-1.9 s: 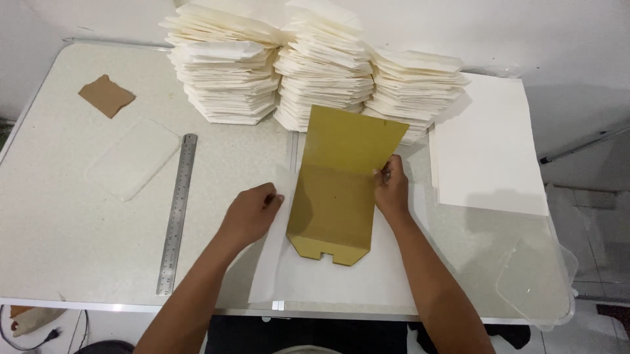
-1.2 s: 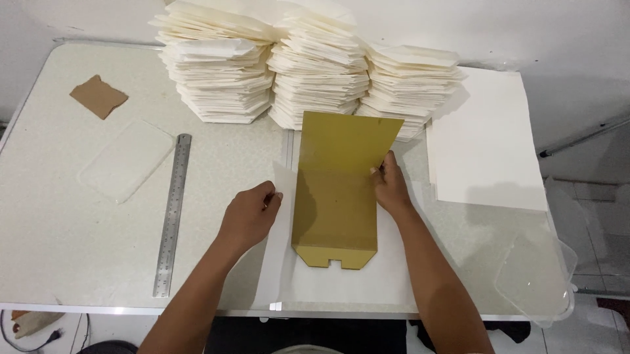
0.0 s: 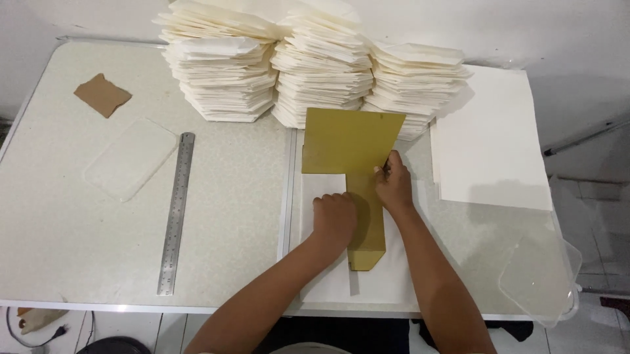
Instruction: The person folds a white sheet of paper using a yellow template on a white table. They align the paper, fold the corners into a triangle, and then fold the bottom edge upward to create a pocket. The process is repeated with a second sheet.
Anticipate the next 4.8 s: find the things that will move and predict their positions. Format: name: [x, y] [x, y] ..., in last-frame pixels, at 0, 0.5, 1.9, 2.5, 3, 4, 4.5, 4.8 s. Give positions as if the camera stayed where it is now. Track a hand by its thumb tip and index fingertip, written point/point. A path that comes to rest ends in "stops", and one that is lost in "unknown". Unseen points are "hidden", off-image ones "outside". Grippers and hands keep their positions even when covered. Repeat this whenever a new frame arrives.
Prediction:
left hand: [342, 216]/[340, 216] [338, 213]/[329, 185] [326, 199]/[303, 154] [307, 166]/[307, 154] [328, 195]/[305, 154] [344, 212]/[335, 180] stops
right hand: [379, 166]/[381, 168] [378, 166]/[380, 170] [337, 220]/[354, 194] [349, 214]/[344, 200] [346, 216]/[344, 203] [412, 200]/[432, 180] [396, 190]/[383, 169] [388, 184]/[382, 175]

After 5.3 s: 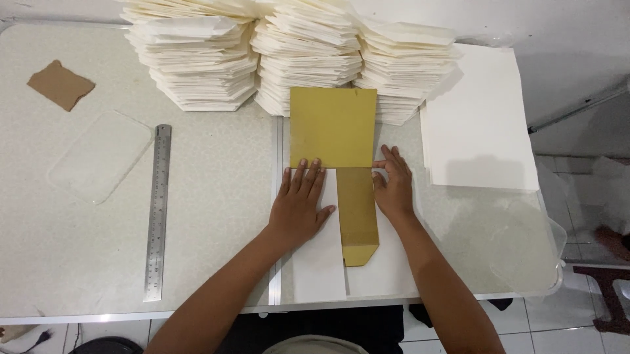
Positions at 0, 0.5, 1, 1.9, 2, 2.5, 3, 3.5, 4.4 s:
left hand: [334, 206]/[324, 172] [334, 204]/[322, 170] [334, 205]/[322, 172] [331, 205]/[321, 173] [327, 206]/[321, 173] [326, 203]/[321, 173] [329, 205]/[324, 173] [338, 221]/[331, 178] [339, 218]/[335, 175]
right hand: [376, 172]/[372, 166] [379, 182]/[401, 163] [382, 198]/[428, 173] [348, 191]/[350, 204] [333, 193]/[335, 207] [332, 191]/[342, 208] [332, 211]/[341, 221] [336, 248]/[331, 230] [379, 327]/[360, 296]

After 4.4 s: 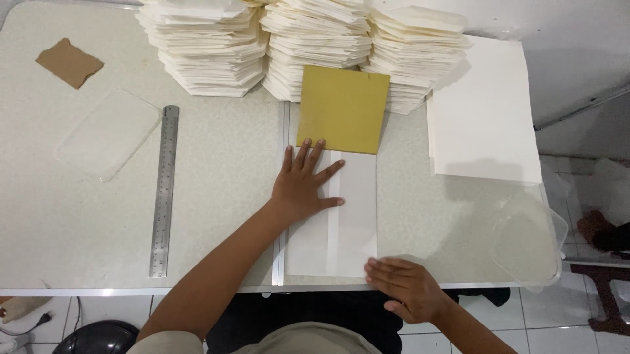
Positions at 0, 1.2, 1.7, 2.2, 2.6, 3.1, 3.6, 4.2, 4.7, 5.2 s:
yellow hinged folding template: [338, 144] [338, 144] [338, 144] [338, 144] [338, 144] [338, 144] [338, 144] [340, 140] [340, 155] [340, 171]
white paper sheet: [333, 214] [332, 215] [331, 214] [337, 212] [338, 210] [339, 209] [338, 210] [339, 210] [336, 214] [339, 243]
left hand: [344, 202]/[342, 160] [339, 198]/[338, 157] [340, 197]/[338, 156] [347, 196]/[342, 155] [347, 196]/[343, 156] [347, 194]/[343, 158] [346, 194]/[342, 158] [348, 194]/[332, 148] [338, 204]/[300, 152] [296, 205]/[314, 171]
right hand: [382, 308]/[364, 279] [302, 323]/[278, 255] [296, 303]/[287, 246] [306, 293]/[294, 255] [320, 284]/[306, 266] [361, 197]/[353, 187] [314, 314]/[315, 299] [381, 147]/[385, 124] [379, 162]/[374, 154] [385, 171]/[371, 163]

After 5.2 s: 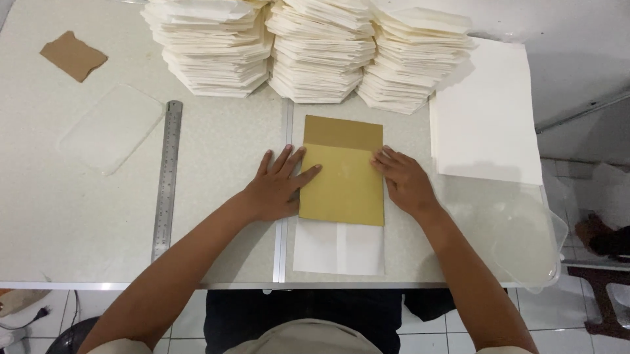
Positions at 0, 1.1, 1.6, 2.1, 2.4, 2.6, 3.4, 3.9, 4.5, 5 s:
yellow hinged folding template: [342, 170] [348, 145] [345, 145] [346, 144] [346, 144] [346, 145] [351, 142] stops
white paper sheet: [340, 242] [350, 217] [349, 216] [351, 215] [349, 216] [348, 217] [344, 210] stops
left hand: [297, 203]/[316, 170] [313, 153]/[302, 155] [329, 185]/[317, 157] [333, 184]/[324, 157] [335, 184]/[332, 159] [337, 186]/[340, 160] [346, 183]/[346, 156] [346, 182]/[346, 152] [346, 182]/[345, 152] [350, 192]/[346, 154]
right hand: [386, 171]/[372, 163] [371, 177]/[384, 157] [373, 179]/[382, 156] [366, 190]/[377, 162] [346, 192]/[351, 164] [340, 195]/[340, 166] [365, 265]/[355, 229] [322, 307]/[331, 270] [308, 292]/[336, 253] [373, 239]/[376, 225]

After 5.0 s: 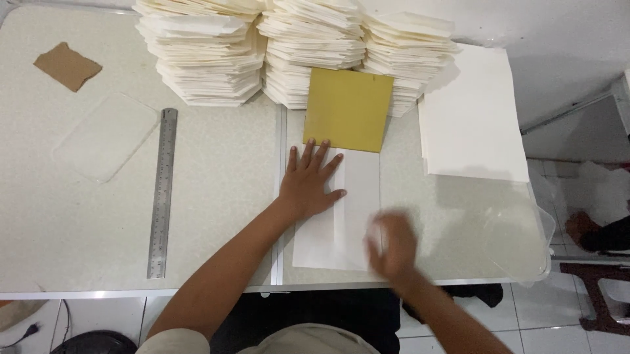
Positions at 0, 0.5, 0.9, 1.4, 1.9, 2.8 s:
yellow hinged folding template: [344, 141] [346, 138] [348, 160] [345, 170] [336, 160] [333, 155]
white paper sheet: [339, 209] [338, 209] [341, 225] [343, 242] [342, 229] [333, 209]
left hand: [344, 191]/[340, 155] [346, 190]/[324, 145] [332, 198]/[308, 149] [328, 196]/[336, 171] [335, 184]/[334, 152] [332, 178]/[332, 153]
right hand: [369, 237]/[371, 223] [379, 140]/[393, 114] [379, 163]/[366, 157] [382, 172]/[365, 164] [326, 295]/[322, 273] [305, 249]/[340, 207]

